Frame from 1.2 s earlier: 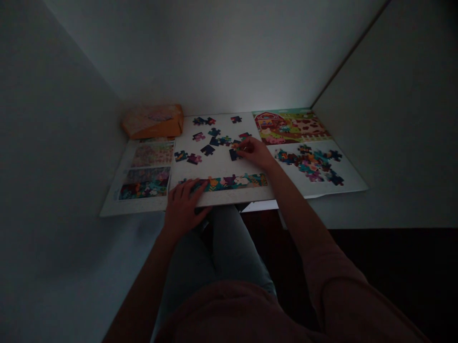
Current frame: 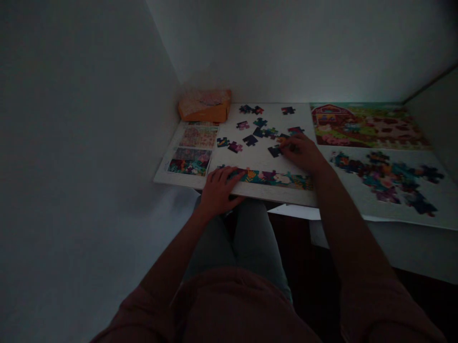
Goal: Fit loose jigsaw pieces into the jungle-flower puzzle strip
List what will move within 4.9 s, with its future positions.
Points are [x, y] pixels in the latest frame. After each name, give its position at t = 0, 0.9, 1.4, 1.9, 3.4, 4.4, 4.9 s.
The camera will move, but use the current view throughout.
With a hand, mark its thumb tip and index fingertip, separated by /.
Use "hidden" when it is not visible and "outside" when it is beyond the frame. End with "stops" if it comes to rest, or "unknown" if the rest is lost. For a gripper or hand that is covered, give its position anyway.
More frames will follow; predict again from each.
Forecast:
left hand: [241, 194]/[249, 171] [241, 187]/[248, 171] [242, 187]/[247, 172] [241, 185]/[245, 173] [246, 194]/[241, 172] stops
right hand: [279, 152]/[281, 150] [281, 150]/[286, 148] [279, 149]/[285, 149] [288, 149]/[292, 149] [306, 193]/[297, 189] [298, 199]/[287, 188] [267, 134]/[270, 128]

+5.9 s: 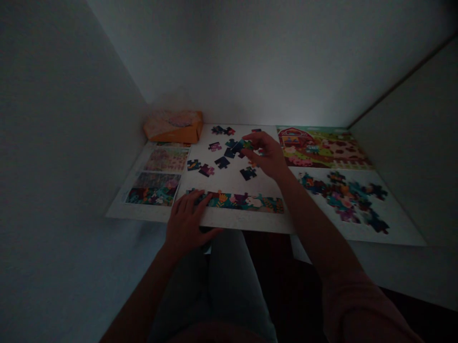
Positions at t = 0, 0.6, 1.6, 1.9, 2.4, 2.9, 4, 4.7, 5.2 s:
purple, teal and green jigsaw piece: [243, 146] [234, 154] [243, 150] [251, 145] [288, 176] [288, 177] [277, 180] [271, 188] [272, 185]
right hand: [238, 151]/[242, 141] [237, 158]/[239, 155] [246, 148]/[251, 149] [254, 142]/[259, 144] [294, 182]/[301, 184] [296, 181]/[304, 178] [282, 180]/[283, 183] [273, 192]/[269, 185] [271, 191]/[268, 184]

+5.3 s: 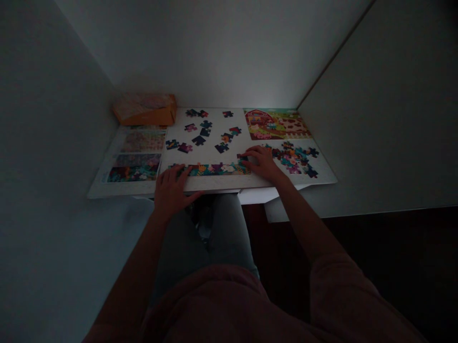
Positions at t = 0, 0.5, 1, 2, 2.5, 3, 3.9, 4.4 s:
right hand: [243, 162]/[240, 158] [242, 161]/[240, 156] [245, 157]/[240, 156] [244, 160]/[243, 156] [243, 160]/[242, 153] [243, 160]/[242, 152] [247, 157]/[246, 150] [246, 163]/[249, 152]

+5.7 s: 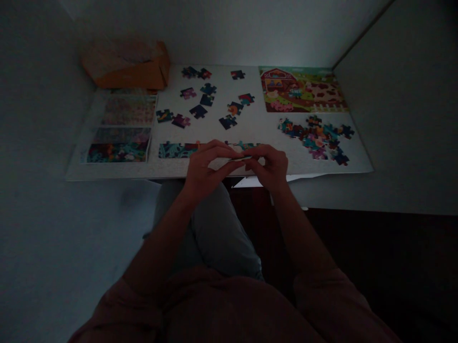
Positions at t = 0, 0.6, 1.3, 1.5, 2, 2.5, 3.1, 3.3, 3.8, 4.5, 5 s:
purple, teal and green jigsaw piece: [243, 157] [238, 159] [233, 156] [232, 155] [234, 157] [233, 163] [234, 164] [232, 163] [230, 158] [230, 154] [232, 153]
left hand: [245, 162]/[240, 157] [241, 165]/[231, 162] [231, 167]/[221, 156] [230, 165]/[223, 153] [233, 168]/[225, 160] [232, 173]/[228, 164] [232, 172]/[227, 166] [229, 163]/[226, 164] [233, 170]/[227, 148] stops
right hand: [240, 160]/[239, 155] [236, 162]/[235, 157] [236, 160]/[234, 154] [236, 160]/[234, 153] [232, 161]/[234, 156] [231, 165]/[234, 162] [230, 166]/[231, 162] [232, 166]/[231, 162] [228, 168]/[235, 161] [232, 170]/[234, 146] [229, 165]/[234, 145]

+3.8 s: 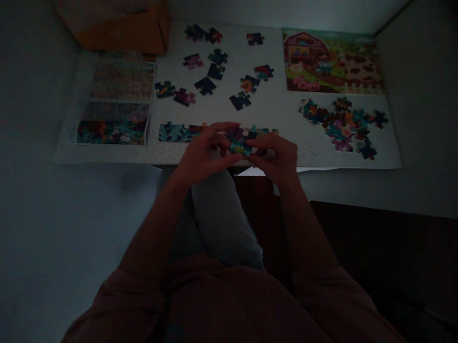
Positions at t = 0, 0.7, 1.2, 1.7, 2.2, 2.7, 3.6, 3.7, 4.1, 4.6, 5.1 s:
purple, teal and green jigsaw piece: [240, 144] [241, 140] [243, 138] [242, 139] [269, 118] stops
left hand: [244, 159]/[237, 132] [242, 157]/[233, 131] [245, 160]/[234, 132] [241, 158]/[232, 132] [228, 145]/[215, 117] [212, 153]/[206, 135] [214, 160]/[210, 152] [214, 160]/[210, 151] [214, 159]/[206, 150] [208, 152]/[206, 148] [207, 151]/[206, 149]
right hand: [237, 156]/[245, 148] [242, 159]/[247, 130] [239, 153]/[245, 129] [238, 156]/[245, 131] [264, 138]/[274, 106] [273, 133]/[273, 110] [272, 144]/[264, 133] stops

